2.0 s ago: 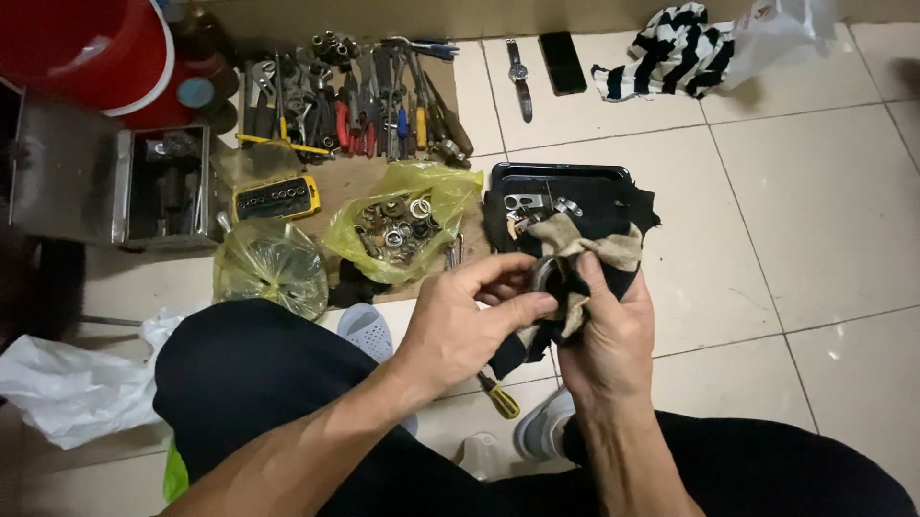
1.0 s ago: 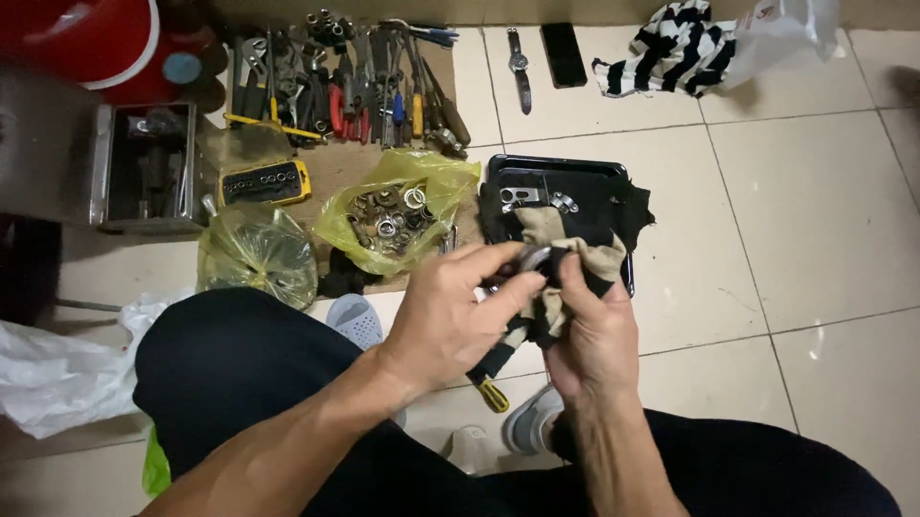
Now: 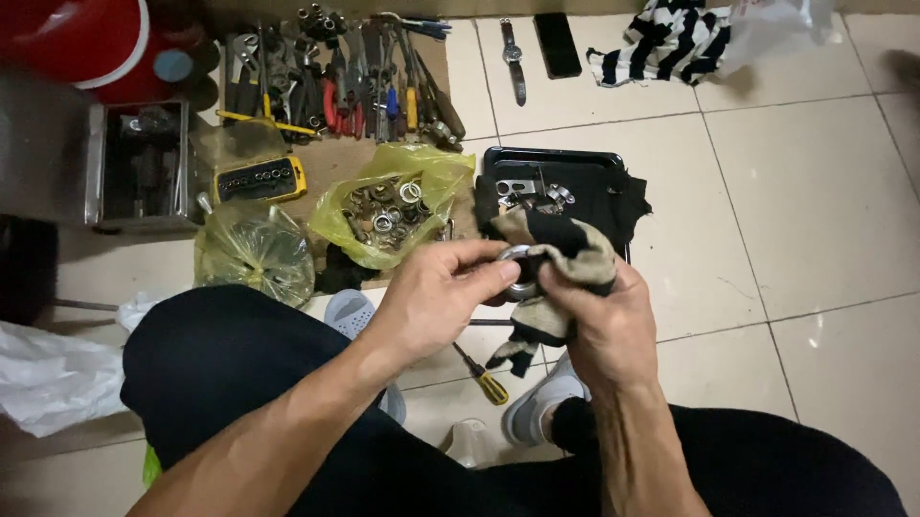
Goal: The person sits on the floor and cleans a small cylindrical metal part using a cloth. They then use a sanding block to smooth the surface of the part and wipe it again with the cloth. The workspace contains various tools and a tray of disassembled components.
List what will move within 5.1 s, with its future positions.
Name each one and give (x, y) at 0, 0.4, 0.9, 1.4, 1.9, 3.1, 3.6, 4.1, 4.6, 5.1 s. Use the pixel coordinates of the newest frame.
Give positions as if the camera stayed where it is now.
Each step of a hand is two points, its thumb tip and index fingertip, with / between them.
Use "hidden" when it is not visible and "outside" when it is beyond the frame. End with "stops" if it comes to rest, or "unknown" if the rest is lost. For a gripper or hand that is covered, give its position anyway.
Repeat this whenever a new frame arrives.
small cylindrical metal part: (519, 271) (532, 264) (506, 268) (483, 255) (461, 243) (495, 257) (494, 261) (493, 264) (505, 256) (512, 281)
black and beige striped rag: (558, 270) (571, 262) (561, 259) (526, 254) (607, 231) (521, 257) (510, 271) (511, 273) (552, 264) (542, 274)
left hand: (513, 266)/(514, 247) (517, 262)/(521, 246) (509, 249)/(518, 248) (516, 248)/(504, 249) (500, 260)/(489, 217) (497, 278)/(501, 252) (486, 286)/(493, 264) (485, 280)/(491, 259) (508, 276)/(508, 235) (510, 288)/(506, 251)
right hand: (532, 265)/(547, 253) (581, 231)/(578, 227) (623, 231)/(563, 202) (615, 238)/(534, 212) (625, 233)/(631, 234) (536, 261)/(530, 247) (523, 267)/(526, 259) (513, 272)/(522, 258) (571, 255)/(571, 252) (551, 262)/(544, 258)

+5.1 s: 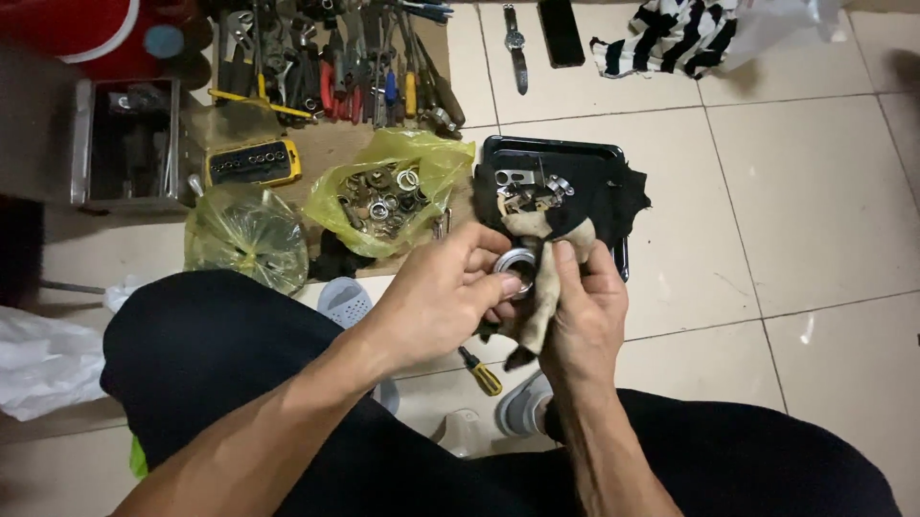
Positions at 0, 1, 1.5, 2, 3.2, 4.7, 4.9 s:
small cylindrical metal part: (516, 271) (526, 267) (539, 262) (507, 247) (494, 256) hidden (520, 248)
black and beige striped rag: (546, 266) (519, 290) (524, 281) (497, 279) (506, 277) (521, 291) (503, 284)
left hand: (514, 279)/(510, 241) (538, 295)/(501, 225) (511, 261)/(511, 233) (500, 241)/(490, 218) (482, 251)/(473, 256) (540, 247)/(539, 286) (518, 241)/(518, 286)
right hand: (557, 253)/(548, 249) (554, 252)/(539, 235) (573, 249)/(549, 219) (533, 268)/(537, 245) (564, 274)/(580, 237) (558, 259)/(557, 241) (542, 276)/(543, 264)

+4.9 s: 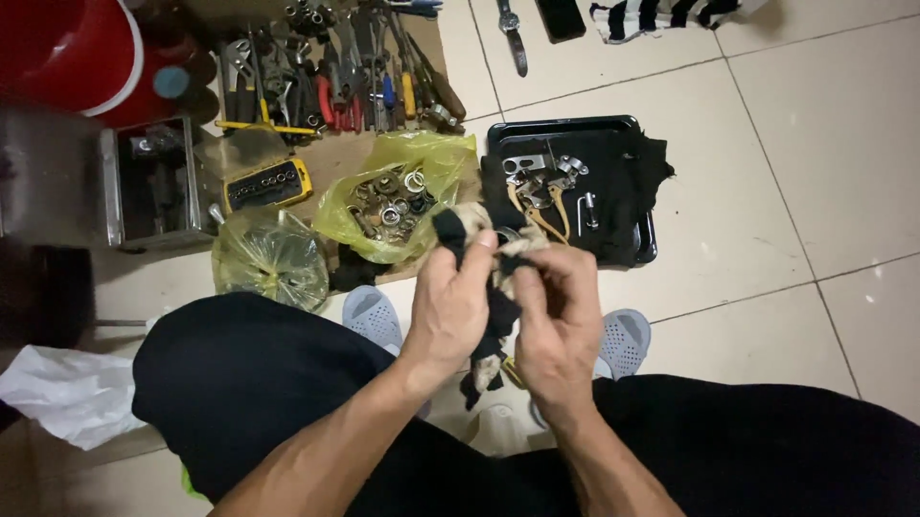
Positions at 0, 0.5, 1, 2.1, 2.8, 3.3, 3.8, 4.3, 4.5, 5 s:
small cylindrical metal part: (506, 240) (510, 240) (522, 239) (521, 249) (513, 263) (516, 257) (506, 241) (499, 240) (500, 244) (510, 262)
black and beige striped rag: (493, 280) (495, 279) (505, 274) (497, 264) (492, 262) (492, 255) (492, 251) (503, 259) (493, 262) (501, 268)
left hand: (501, 233)/(511, 280) (505, 226)/(516, 280) (527, 239)/(539, 249) (546, 247)/(523, 255) (542, 248)/(525, 243) (551, 257)/(511, 246) (519, 230)/(500, 240) (498, 238)/(497, 223) (489, 239)/(499, 216) (519, 249)/(520, 246)
right hand: (533, 267)/(533, 254) (540, 268)/(537, 260) (553, 264)/(557, 252) (552, 254)/(560, 227) (530, 275)/(547, 245) (538, 265)/(541, 239) (535, 267)/(554, 237) (574, 274)/(555, 233) (535, 278)/(531, 251) (549, 265)/(559, 249)

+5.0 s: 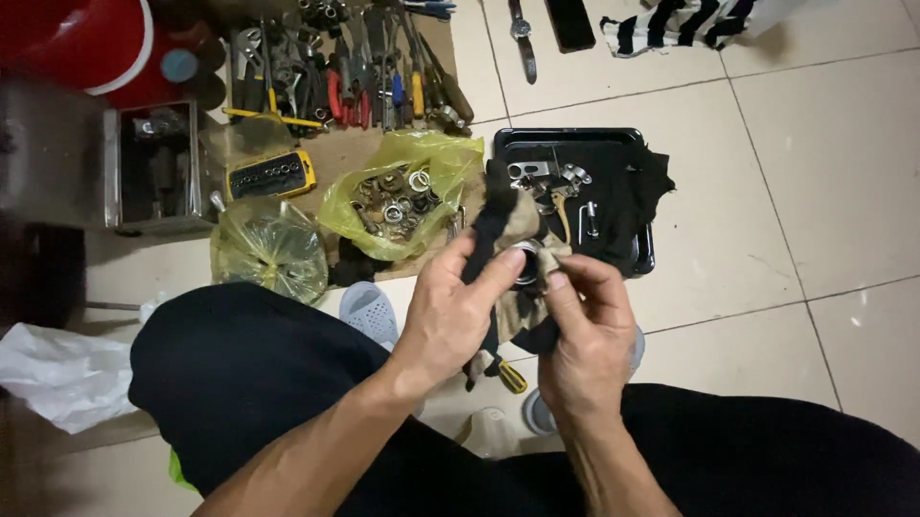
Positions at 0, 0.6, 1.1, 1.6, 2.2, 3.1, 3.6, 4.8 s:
small cylindrical metal part: (525, 264) (535, 279) (536, 286) (535, 282) (528, 264) (530, 269) (532, 280) (532, 276)
black and beige striped rag: (513, 270) (523, 282) (521, 287) (521, 281) (498, 271) (516, 271) stops
left hand: (535, 252)/(535, 249) (543, 271)/(541, 267) (543, 272)/(540, 267) (551, 272)/(537, 255) (562, 267)/(515, 261) (527, 267)/(537, 245) (537, 268)/(533, 265) (534, 268)/(535, 253)
right hand: (560, 270)/(570, 255) (561, 270)/(571, 259) (562, 263)/(574, 255) (565, 265)/(572, 253) (557, 267)/(547, 262) (557, 276)/(558, 248) (553, 275)/(558, 249) (556, 255)/(567, 244)

